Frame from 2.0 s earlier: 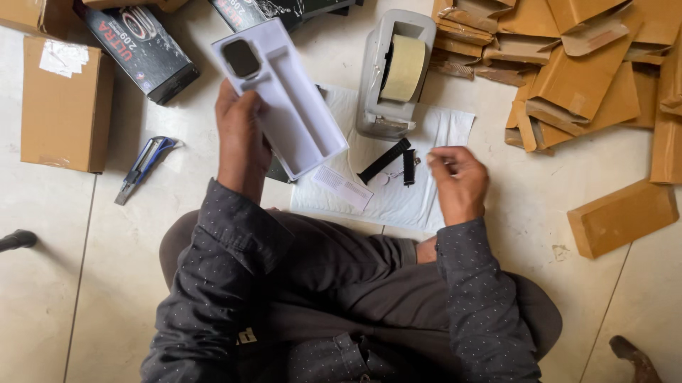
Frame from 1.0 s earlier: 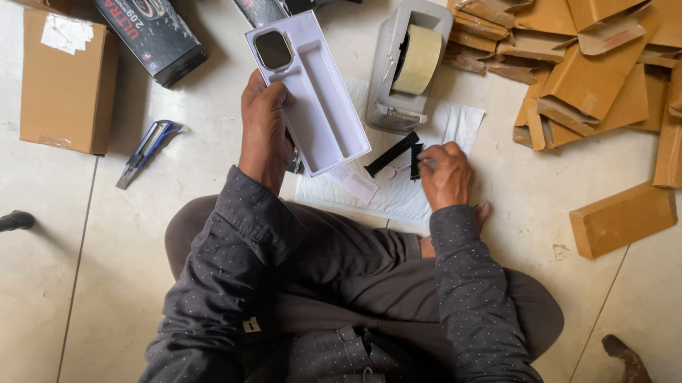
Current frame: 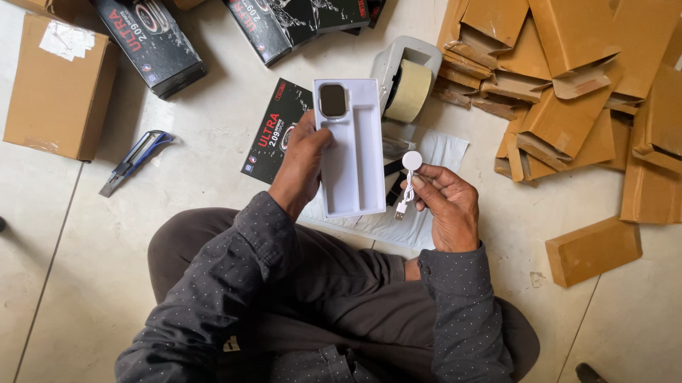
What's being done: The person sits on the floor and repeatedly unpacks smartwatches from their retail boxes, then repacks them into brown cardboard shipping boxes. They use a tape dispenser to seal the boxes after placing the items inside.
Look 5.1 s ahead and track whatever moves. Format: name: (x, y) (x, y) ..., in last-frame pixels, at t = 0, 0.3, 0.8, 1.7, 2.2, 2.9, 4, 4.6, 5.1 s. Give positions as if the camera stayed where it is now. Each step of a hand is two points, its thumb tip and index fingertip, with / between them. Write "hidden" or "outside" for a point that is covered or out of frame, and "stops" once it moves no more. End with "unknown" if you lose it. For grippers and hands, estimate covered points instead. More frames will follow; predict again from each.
white box tray with smartwatch: (350, 147) (375, 166) (388, 169) (363, 152) (301, 103) (367, 150) (349, 138) (349, 142) (371, 164)
white charging cable: (408, 182) (400, 188) (373, 184) (359, 173) (297, 122) (355, 162) (349, 161) (347, 164) (366, 185)
long black watch strap: (392, 167) (392, 167) (392, 167) (392, 167) (382, 169) (395, 188) (366, 149) (362, 154) (381, 178)
short black watch strap with buckle: (394, 193) (394, 193) (394, 193) (394, 193) hidden hidden (394, 206) (409, 184) (411, 167)
left hand: (329, 139)/(337, 118) (353, 152)/(362, 143) (367, 160)/(376, 150) (358, 142)/(350, 125) (274, 93)/(277, 91) (344, 128)/(350, 132) (327, 117)/(335, 115) (329, 121)/(336, 118) (356, 146)/(362, 146)
right hand: (416, 178)/(414, 168) (408, 185)/(411, 176) (378, 190)/(381, 185) (446, 170)/(447, 168) (381, 183)/(375, 164) (410, 181)/(415, 173) (403, 210)/(402, 188) (408, 181)/(414, 162) (425, 174)/(431, 170)

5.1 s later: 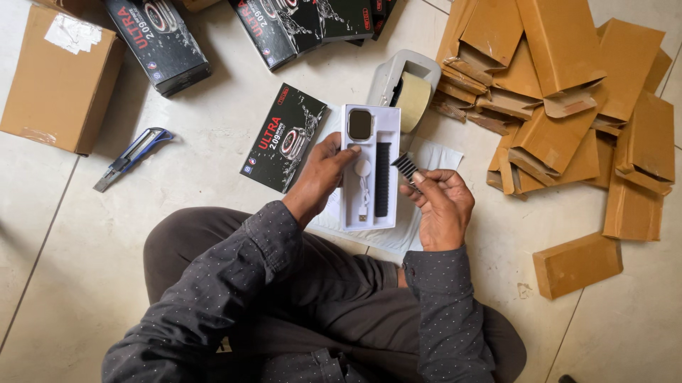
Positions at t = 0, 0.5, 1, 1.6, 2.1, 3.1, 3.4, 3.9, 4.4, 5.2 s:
white box tray with smartwatch: (370, 167) (380, 172) (385, 178) (299, 95) (306, 103) (312, 109) (310, 110) (348, 142) (365, 164) (393, 161)
white charging cable: (363, 187) (377, 194) (379, 198) (311, 124) (314, 131) (318, 137) (315, 138) (349, 167) hidden hidden
long black watch strap: (383, 179) (395, 194) (399, 196) (326, 107) (331, 114) (334, 121) (331, 119) (361, 128) (383, 153) (416, 154)
short black watch strap with buckle: (409, 170) (396, 169) (399, 171) (312, 84) (317, 92) (325, 100) (320, 96) hidden hidden hidden
white folded instruction leaflet: (330, 213) (330, 213) (330, 213) (330, 213) (339, 199) (353, 175) (357, 188) (402, 171) (379, 181) (439, 202)
left hand: (356, 148)/(361, 149) (364, 156)/(367, 156) (367, 163)/(372, 162) (273, 90)/(276, 83) (279, 94)/(282, 88) (287, 98)/(293, 93) (285, 96)/(289, 92) (329, 124)/(334, 124) (367, 159)/(357, 140) (319, 124)/(291, 95)
right hand: (421, 178)/(428, 174) (404, 177)/(412, 178) (406, 170)/(413, 171) (352, 197)/(367, 187) (354, 193)/(356, 193) (350, 189)/(366, 173) (365, 188)/(371, 191) (386, 181)/(386, 178) (372, 178)/(384, 196) (408, 159)/(399, 149)

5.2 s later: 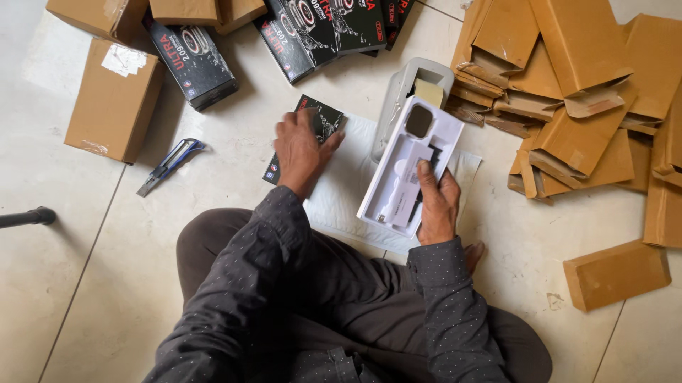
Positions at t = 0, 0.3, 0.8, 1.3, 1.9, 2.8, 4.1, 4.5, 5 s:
white box tray with smartwatch: (410, 167) (422, 163) (402, 177) (421, 179) hidden hidden hidden hidden hidden
black ULTRA watch box lid: (305, 144) (305, 138) (379, 163) (398, 176) (407, 169) (416, 156) (418, 191) (406, 221) (377, 161)
left hand: (342, 137)/(315, 112) (323, 152)/(292, 109) (386, 168)/(378, 127) (415, 190)/(383, 135) (411, 221)/(412, 146) (373, 122)/(369, 111) (380, 137)/(386, 153) (412, 202)/(408, 205) (363, 137)/(366, 142)
right hand: (425, 164)/(417, 156) (436, 162)/(431, 149) (410, 166)/(407, 167) (429, 169)/(412, 167) (406, 179)/(416, 147) (457, 171)/(454, 161) (485, 169)/(480, 175) (453, 176)/(452, 173) (385, 195)/(397, 200)

